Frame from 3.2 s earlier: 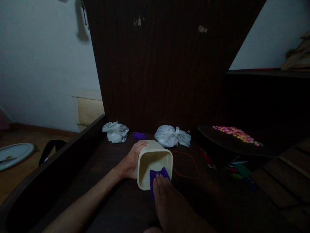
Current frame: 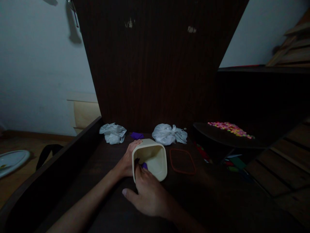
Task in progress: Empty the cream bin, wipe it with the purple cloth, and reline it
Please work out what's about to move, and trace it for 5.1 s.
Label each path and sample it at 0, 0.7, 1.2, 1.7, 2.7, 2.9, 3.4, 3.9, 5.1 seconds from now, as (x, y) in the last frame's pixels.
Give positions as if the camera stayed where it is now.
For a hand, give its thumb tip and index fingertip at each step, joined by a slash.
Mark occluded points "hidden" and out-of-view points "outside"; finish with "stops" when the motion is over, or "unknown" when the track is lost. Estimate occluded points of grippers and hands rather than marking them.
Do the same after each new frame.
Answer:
purple cloth: hidden (155, 166) (149, 160) (145, 169) (147, 162) (144, 164) (154, 177) (150, 162) (151, 170)
left hand: (145, 169)/(141, 145) (147, 177)/(144, 144) (147, 178)/(143, 147) (145, 176)/(142, 146) (147, 179)/(143, 147) (146, 177)/(143, 147) (146, 179)/(144, 146) (147, 179)/(144, 146) (143, 175)/(142, 139)

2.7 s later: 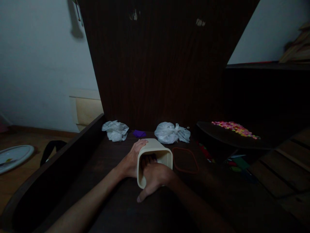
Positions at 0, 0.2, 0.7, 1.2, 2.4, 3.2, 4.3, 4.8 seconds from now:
purple cloth: (150, 160) (147, 162) (157, 175) (152, 160) (154, 168) (142, 165) (143, 168) (144, 165)
left hand: (149, 177)/(147, 145) (149, 175)/(146, 145) (149, 177)/(147, 144) (149, 177)/(147, 145) (146, 173)/(145, 137) (147, 165)/(144, 142) (149, 170)/(147, 144) (148, 165)/(146, 145)
right hand: (138, 205)/(141, 166) (134, 209)/(136, 165) (149, 190)/(145, 178) (146, 205)/(143, 161) (155, 177)/(149, 170) (138, 169)/(137, 169) (135, 178)/(139, 165) (133, 172)/(133, 160)

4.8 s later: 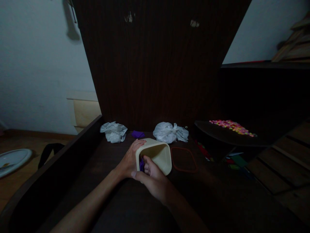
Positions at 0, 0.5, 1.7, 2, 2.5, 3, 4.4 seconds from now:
purple cloth: (142, 166) (140, 173) hidden hidden hidden hidden (158, 169)
left hand: (146, 166)/(144, 146) (147, 173)/(144, 146) (148, 181)/(147, 150) (147, 180)/(145, 150) (146, 181)/(144, 150) (146, 175)/(144, 148) (144, 179)/(142, 146)
right hand: (131, 172)/(131, 160) (126, 202)/(132, 166) unknown

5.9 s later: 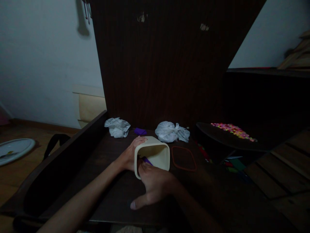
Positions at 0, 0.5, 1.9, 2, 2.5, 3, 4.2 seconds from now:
purple cloth: (146, 162) (158, 168) (142, 159) (144, 162) (157, 169) (154, 158) (155, 163)
left hand: (146, 171)/(145, 143) (147, 176)/(148, 145) (147, 172)/(145, 143) (146, 169)/(145, 142) (145, 175)/(146, 142) (146, 177)/(148, 145) (146, 166)/(146, 137)
right hand: (133, 210)/(132, 161) (150, 189)/(149, 171) (124, 192)/(130, 162) (124, 195)/(133, 162) (147, 196)/(151, 169) (145, 189)/(144, 160) (157, 166)/(149, 165)

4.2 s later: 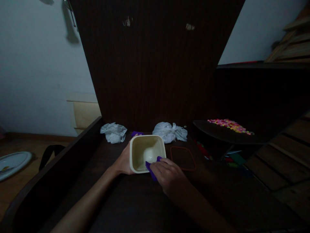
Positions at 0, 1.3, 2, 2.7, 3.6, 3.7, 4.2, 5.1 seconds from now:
purple cloth: (153, 167) (138, 169) (138, 169) (141, 166) (151, 169) (151, 169) (154, 168) (148, 156)
left hand: (145, 170)/(142, 140) (145, 163)/(139, 141) (147, 167)/(141, 142) (148, 168)/(143, 142) (145, 176)/(142, 143) stops
right hand: (155, 169)/(147, 169) (135, 174)/(133, 170) (127, 180)/(132, 164) (127, 184)/(135, 165) (145, 196)/(149, 168) (146, 195)/(149, 168) (142, 195)/(147, 170) (138, 200)/(139, 174)

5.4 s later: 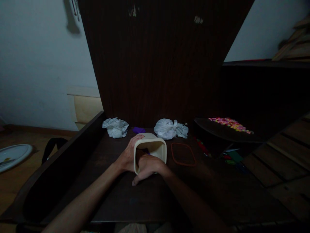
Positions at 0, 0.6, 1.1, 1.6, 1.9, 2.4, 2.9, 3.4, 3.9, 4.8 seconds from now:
purple cloth: (147, 154) (142, 161) (152, 164) (151, 153) (149, 152) (144, 156) (143, 152) (139, 161) (151, 167) hidden
left hand: (147, 172)/(142, 139) (146, 163)/(142, 137) (145, 170)/(142, 138) (147, 171)/(143, 139) (146, 173)/(143, 140) (145, 172)/(142, 139) (146, 171)/(143, 140) (145, 171)/(142, 139) (144, 175)/(143, 140) (146, 175)/(144, 141)
right hand: (132, 186)/(136, 168) (125, 197)/(134, 160) (139, 195)/(145, 164) (141, 190)/(142, 160) (143, 187)/(139, 156) (134, 181)/(143, 157) (131, 188)/(138, 160) (128, 215)/(134, 164) (144, 214)/(147, 172) unknown

